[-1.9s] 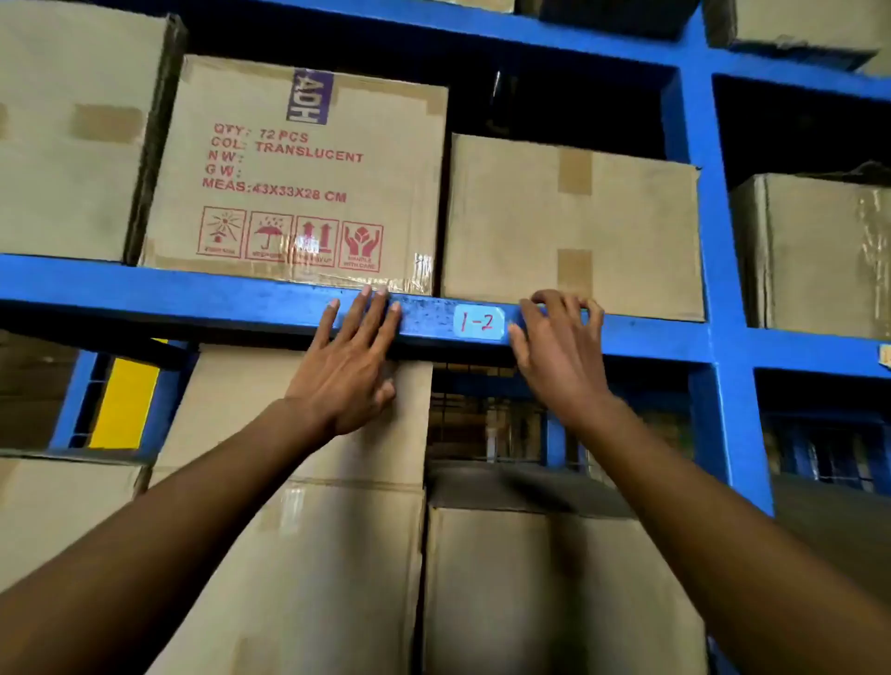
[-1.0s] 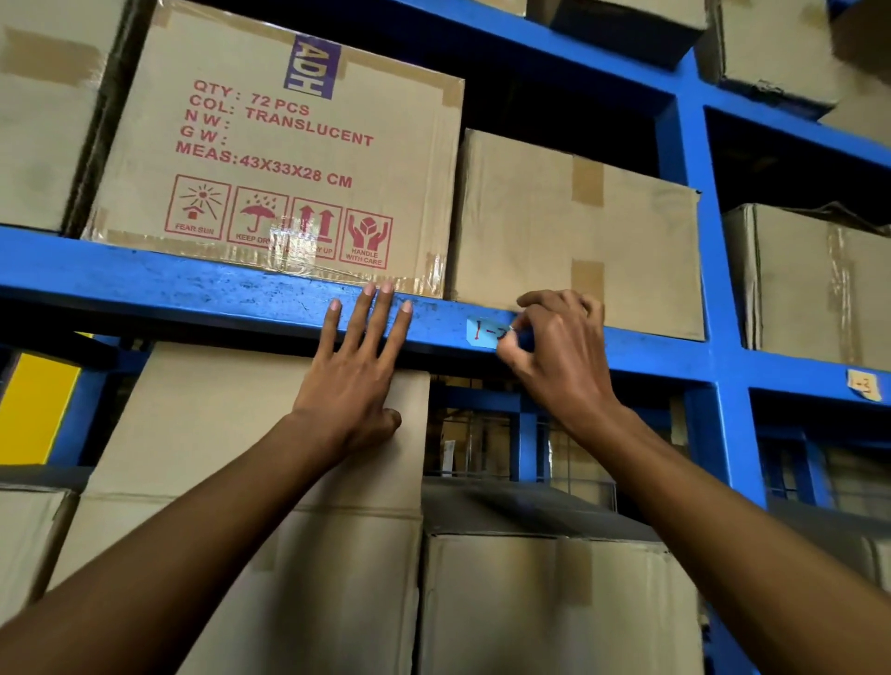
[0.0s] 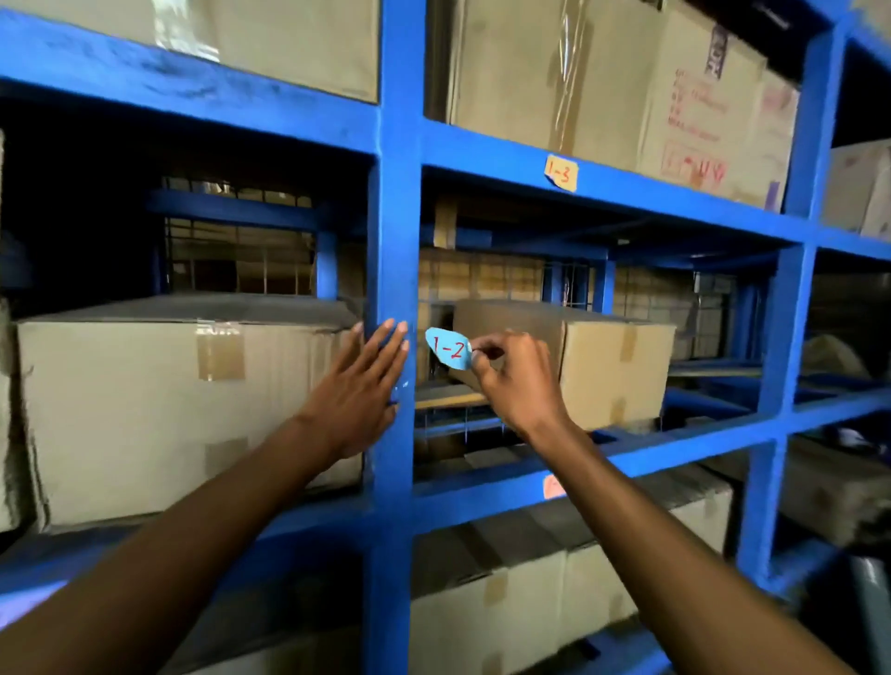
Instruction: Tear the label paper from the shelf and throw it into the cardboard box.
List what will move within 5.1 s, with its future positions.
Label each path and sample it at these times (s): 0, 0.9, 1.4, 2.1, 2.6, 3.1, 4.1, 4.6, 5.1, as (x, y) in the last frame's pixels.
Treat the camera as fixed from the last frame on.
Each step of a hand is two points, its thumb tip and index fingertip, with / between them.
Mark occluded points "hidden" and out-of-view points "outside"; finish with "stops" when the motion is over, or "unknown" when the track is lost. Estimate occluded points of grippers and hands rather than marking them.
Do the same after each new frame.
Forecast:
light blue 1-2 label: (448, 348) outside outside outside outside stops
purple 1-4 label: hidden hidden hidden hidden (17, 622) (17, 622) (216, 635) outside outside
left hand: (399, 399)/(400, 340) outside/(412, 611) outside/(419, 662) outside outside/(266, 612) outside outside/(106, 585) outside/(373, 615) outside/(400, 649)
right hand: (476, 351)/(469, 344) outside outside outside (355, 662)/outside (36, 624)/(86, 577) (254, 646)/(232, 645) outside outside

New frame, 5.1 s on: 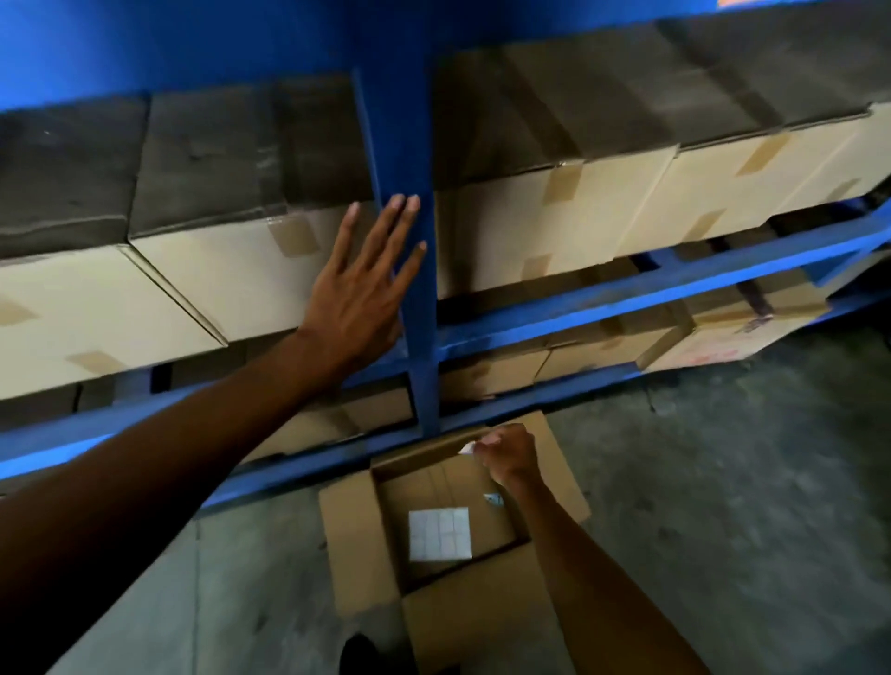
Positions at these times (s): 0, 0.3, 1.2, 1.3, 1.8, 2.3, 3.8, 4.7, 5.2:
purple 1-4 label: (469, 448) (473, 458) hidden hidden hidden hidden hidden (457, 536) (457, 536)
pale orange 1-3 label: hidden hidden hidden hidden hidden hidden outside (450, 462) (400, 489)
left hand: (393, 313)/(421, 231) (389, 311)/(423, 236) (473, 224)/(510, 98) (523, 97)/outside unknown
right hand: (465, 451)/(474, 456) (472, 459)/(471, 456) (574, 241)/(556, 252) (643, 73)/(625, 79) unknown

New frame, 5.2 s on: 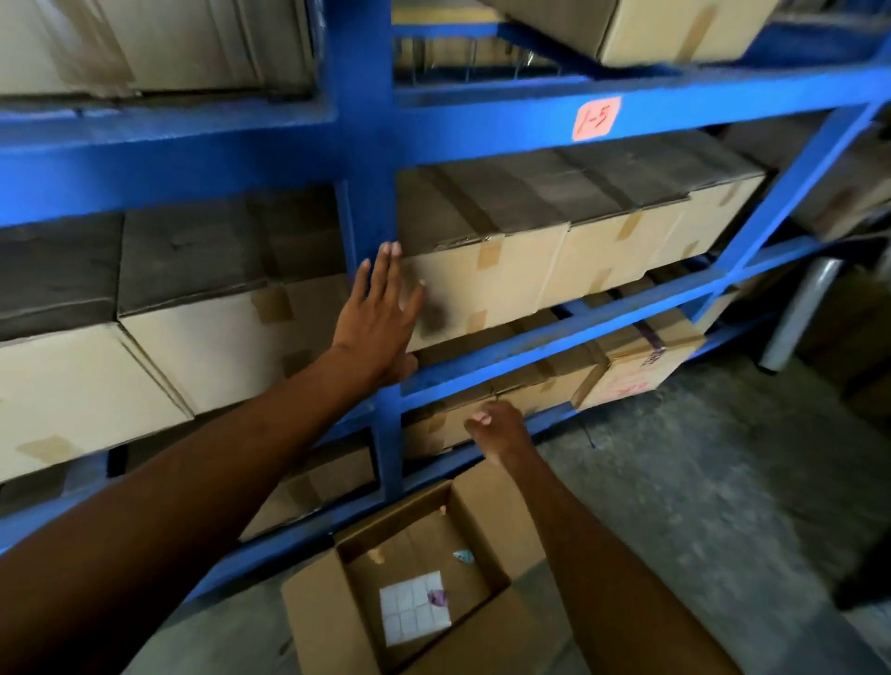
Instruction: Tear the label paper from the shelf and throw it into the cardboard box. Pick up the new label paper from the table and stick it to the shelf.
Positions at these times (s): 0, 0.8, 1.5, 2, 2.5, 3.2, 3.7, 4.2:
salmon pink 1-5 label: (596, 118) (583, 128) (501, 200) (442, 407) (442, 504) (440, 508) (590, 663) (590, 663)
left hand: (417, 354)/(422, 274) (478, 238)/(492, 119) (432, 298)/(448, 214) (382, 363)/(389, 297) (379, 371)/(389, 302) (421, 409)/(424, 344) outside/(796, 633) outside
right hand: (466, 421)/(469, 425) (612, 112)/(624, 102) (541, 189)/(552, 194) (450, 411)/(451, 405) (431, 489)/(435, 503) (504, 529)/(504, 534) outside outside

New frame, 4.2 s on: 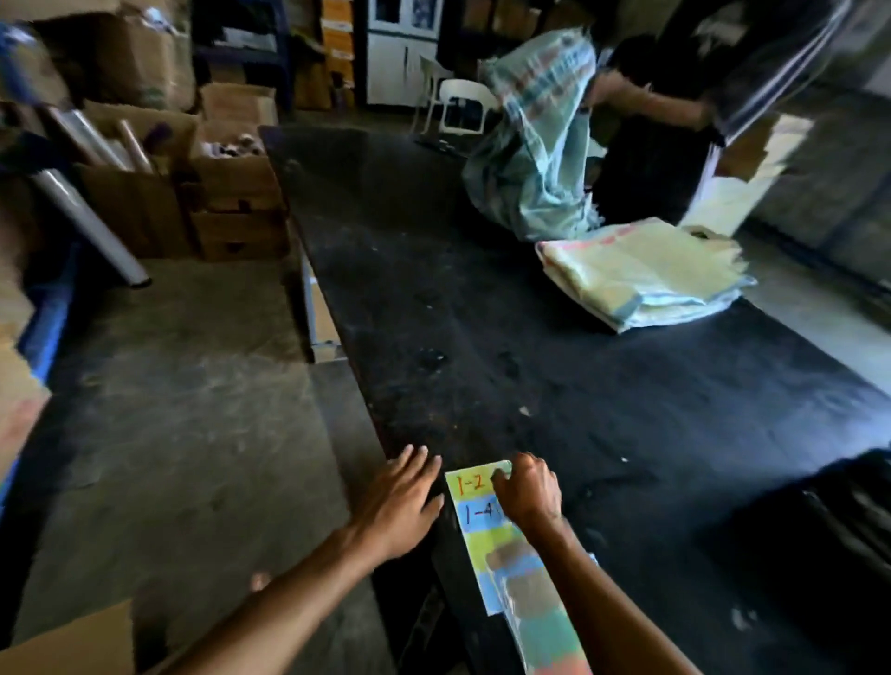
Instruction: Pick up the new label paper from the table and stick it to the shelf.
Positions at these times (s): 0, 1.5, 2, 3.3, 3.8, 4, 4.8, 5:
multicolored sticker sheet: (498, 536) outside hidden hidden hidden hidden hidden hidden
lime green 1-2 label: (469, 483) outside hidden hidden hidden hidden hidden hidden
blue 1-4 label: (479, 514) outside hidden hidden hidden hidden hidden hidden
left hand: (446, 492)/(432, 455) outside unknown
right hand: (501, 469)/(506, 467) outside unknown

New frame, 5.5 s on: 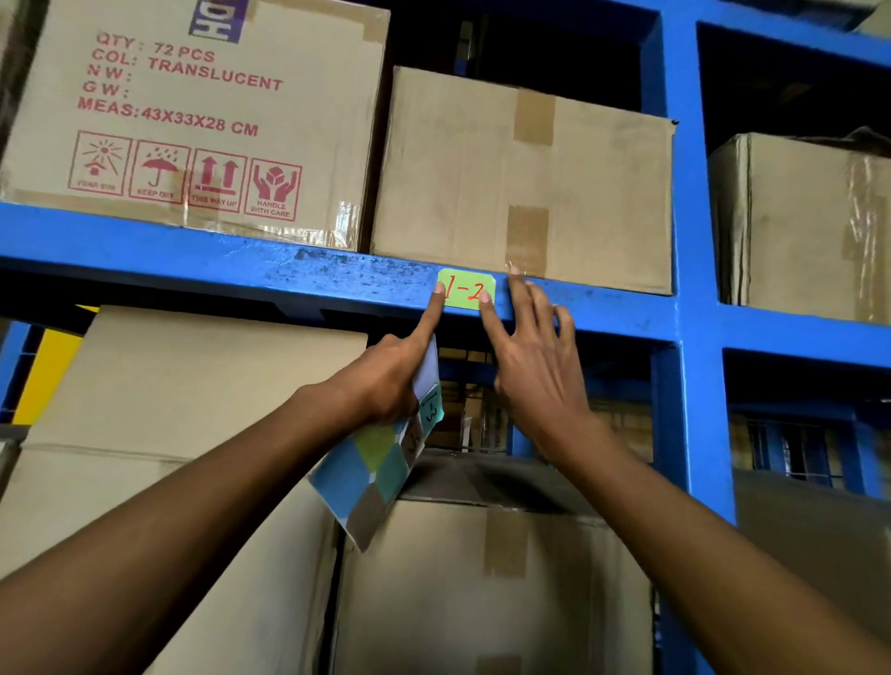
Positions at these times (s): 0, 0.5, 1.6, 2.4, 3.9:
multicolored sticker sheet: (381, 445) (431, 486) (524, 638) outside outside
blue 1-4 label: hidden (418, 445) (488, 562) outside outside
teal 1-3 label: (430, 409) (481, 419) (536, 510) outside outside
left hand: (413, 391)/(438, 277) (442, 434)/(413, 334) (468, 529)/(487, 457) outside outside
right hand: (513, 361)/(494, 298) (515, 405)/(500, 374) (506, 572)/(506, 564) outside outside

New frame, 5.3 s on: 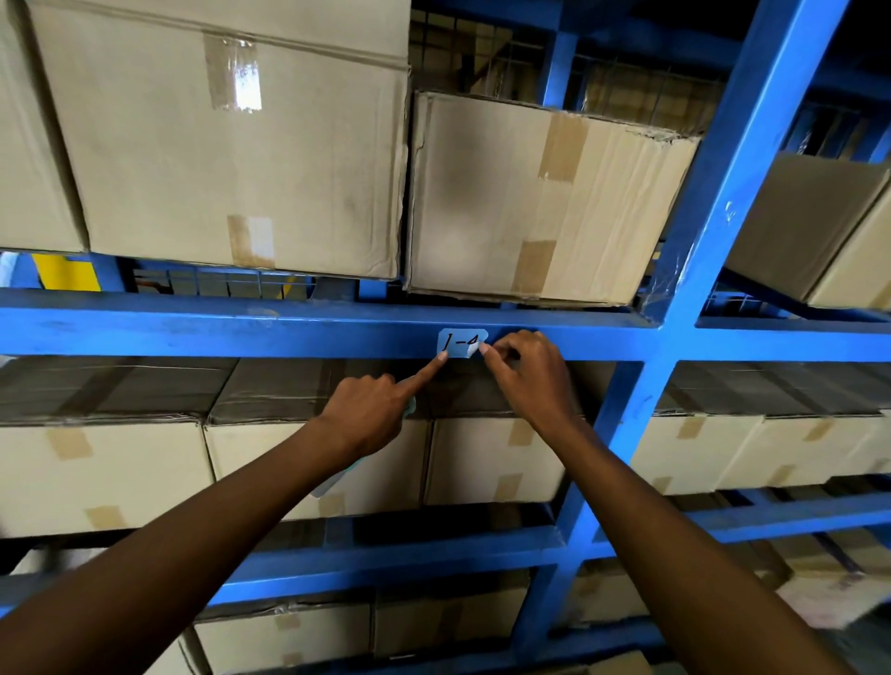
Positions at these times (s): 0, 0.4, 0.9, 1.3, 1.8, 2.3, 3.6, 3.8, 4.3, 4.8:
multicolored sticker sheet: (355, 457) (360, 458) (369, 458) (402, 456) (694, 408) outside outside outside outside outside
teal 1-3 label: hidden hidden hidden (445, 418) (740, 344) outside outside outside outside outside
left hand: (412, 403)/(444, 344) (413, 404)/(443, 342) (419, 406)/(453, 344) (438, 414)/(465, 345) (662, 354)/(664, 266) outside outside outside outside outside
right hand: (484, 345)/(492, 356) (477, 350)/(494, 356) (485, 356)/(499, 352) (505, 335)/(511, 351) (780, 329)/(772, 333) outside outside outside outside outside

